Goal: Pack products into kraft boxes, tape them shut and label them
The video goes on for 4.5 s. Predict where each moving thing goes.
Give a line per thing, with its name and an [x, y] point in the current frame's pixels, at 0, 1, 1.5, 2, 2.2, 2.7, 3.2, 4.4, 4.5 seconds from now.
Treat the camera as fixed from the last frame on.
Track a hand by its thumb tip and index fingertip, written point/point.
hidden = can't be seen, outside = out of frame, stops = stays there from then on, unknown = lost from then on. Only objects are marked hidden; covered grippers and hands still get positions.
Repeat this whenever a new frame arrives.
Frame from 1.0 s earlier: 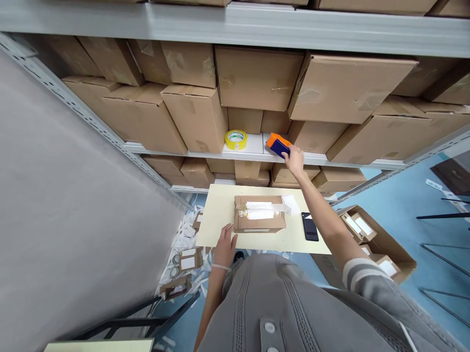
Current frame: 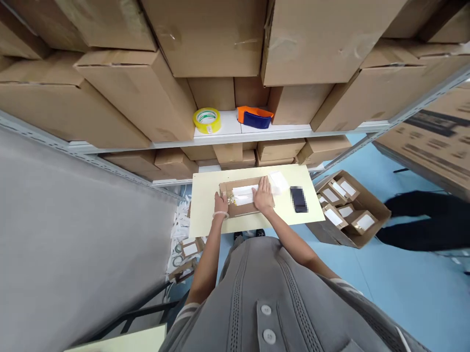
small kraft box: [245, 197] [247, 193] [247, 197] [245, 200] [244, 199] [246, 207] [244, 208] [243, 203] [244, 200]
right hand: [252, 187]/[259, 177] [267, 183]/[260, 189] [266, 184]/[262, 192] [277, 188]/[262, 191] [278, 190]/[264, 191] [269, 199]/[269, 204] [267, 205]/[268, 200] [267, 197]/[263, 197] [269, 198]/[265, 195]

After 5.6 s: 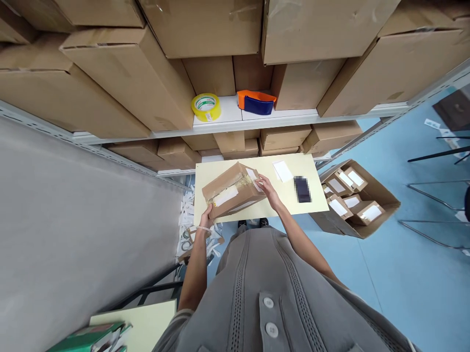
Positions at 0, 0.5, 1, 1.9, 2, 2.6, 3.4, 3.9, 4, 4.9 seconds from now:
small kraft box: [234, 190] [251, 186] [243, 192] [243, 197] stops
white shipping label: [283, 171] [283, 171] [283, 171] [283, 171] [283, 171] [283, 171] [279, 169] [283, 170] [284, 172] [292, 183]
left hand: [212, 200]/[218, 201] [231, 201]/[240, 201] [215, 196]/[216, 195] [246, 191]/[230, 179] [244, 192]/[231, 180] [243, 190]/[232, 180] [285, 170]/[283, 164] [297, 187]/[295, 183] [293, 184]/[290, 182] [289, 180]/[287, 173]
right hand: [263, 181]/[258, 175] [234, 190]/[235, 174] [232, 214]/[226, 199] [293, 194]/[286, 193] [297, 187]/[292, 186] [280, 175]/[287, 168] [281, 177]/[285, 171] [285, 174]/[285, 179] [289, 173]/[288, 177] [297, 189]/[295, 192]

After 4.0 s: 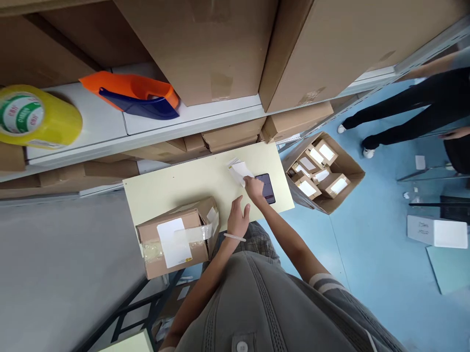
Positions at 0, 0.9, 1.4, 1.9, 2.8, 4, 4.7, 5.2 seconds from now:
white shipping label: [242, 173] [249, 194] [251, 195] [248, 187] [238, 198] [94, 320] outside outside
left hand: [246, 204]/[244, 196] [243, 194]/[240, 184] [244, 196]/[247, 194] [248, 198]/[244, 203] [227, 207]/[231, 216] outside outside outside
right hand: [245, 179]/[247, 181] [251, 208]/[250, 211] [254, 204]/[253, 207] [257, 201]/[260, 192] [249, 204]/[247, 208] outside/[131, 340] outside outside

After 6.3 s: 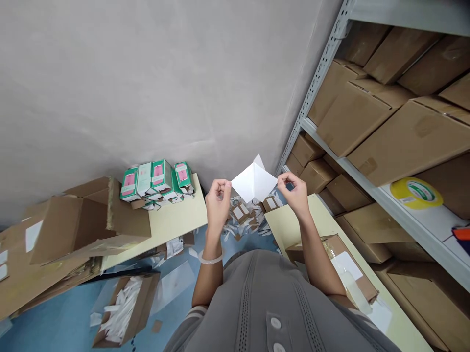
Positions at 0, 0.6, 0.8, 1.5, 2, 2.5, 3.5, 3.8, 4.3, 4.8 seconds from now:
white shipping label: [245, 183] [236, 184] [234, 184] [222, 181] [208, 191] [209, 194] [277, 183] [330, 210] [415, 259] [448, 314]
label backing paper: [265, 183] [272, 182] [272, 181] [281, 179] [280, 177] [277, 183] hidden hidden hidden hidden
left hand: [229, 183]/[230, 187] [214, 185]/[215, 189] [210, 186]/[211, 189] [201, 187]/[202, 190] [197, 190]/[197, 193] [199, 190]/[200, 193] [278, 184]/[276, 188] [326, 204]/[322, 209] [399, 265]/[388, 267] [408, 273]/[399, 278]
right hand: [280, 183]/[279, 186] [291, 179]/[291, 182] [293, 177]/[292, 180] [298, 176]/[297, 180] [290, 172]/[289, 176] [285, 171]/[281, 173] [304, 198]/[303, 197] [325, 216]/[326, 218] [395, 276]/[390, 278] outside

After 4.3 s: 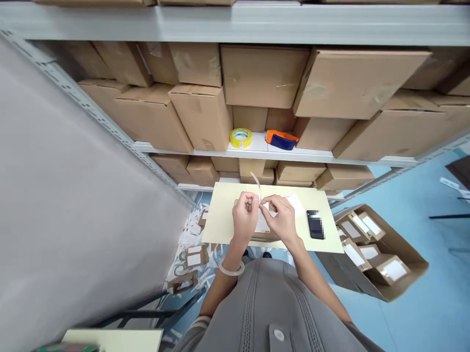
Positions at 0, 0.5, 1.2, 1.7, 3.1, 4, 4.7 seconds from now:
white shipping label: [257, 186] [283, 196] [280, 209] [269, 215] [264, 215] stops
left hand: [256, 198]/[256, 203] [261, 197]/[264, 201] [264, 210]/[262, 213] [258, 215]/[255, 219] [250, 215]/[249, 219] stops
right hand: [261, 205]/[262, 207] [297, 205]/[297, 207] [300, 208]/[305, 209] [282, 211]/[285, 214] [274, 211]/[277, 214] [279, 209]/[280, 210] [275, 222]/[280, 212]

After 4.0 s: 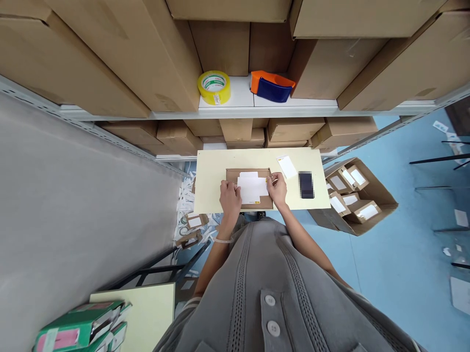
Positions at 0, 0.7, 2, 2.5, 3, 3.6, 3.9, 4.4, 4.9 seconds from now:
small kraft box: [249, 189] [249, 189] [249, 189] [250, 189] [248, 191] [264, 198] [304, 206] [380, 239] [412, 249]
white shipping label: [253, 187] [253, 188] [253, 189] [253, 187] [252, 190] [266, 196] [302, 205] [375, 238] [412, 251]
left hand: [238, 188]/[238, 192] [238, 189]/[238, 193] [237, 194]/[232, 193] [236, 195]/[233, 192] [236, 195]/[226, 189] [252, 202]/[244, 192] [294, 211]/[283, 199] [377, 240]/[367, 223] [412, 243]/[405, 229]
right hand: [269, 178]/[271, 178] [265, 193]/[270, 181] [266, 194]/[271, 182] [267, 193]/[271, 180] [267, 194]/[268, 194] [288, 206]/[284, 208] [334, 221]/[325, 219] [422, 268]/[404, 259] [458, 279]/[430, 273]

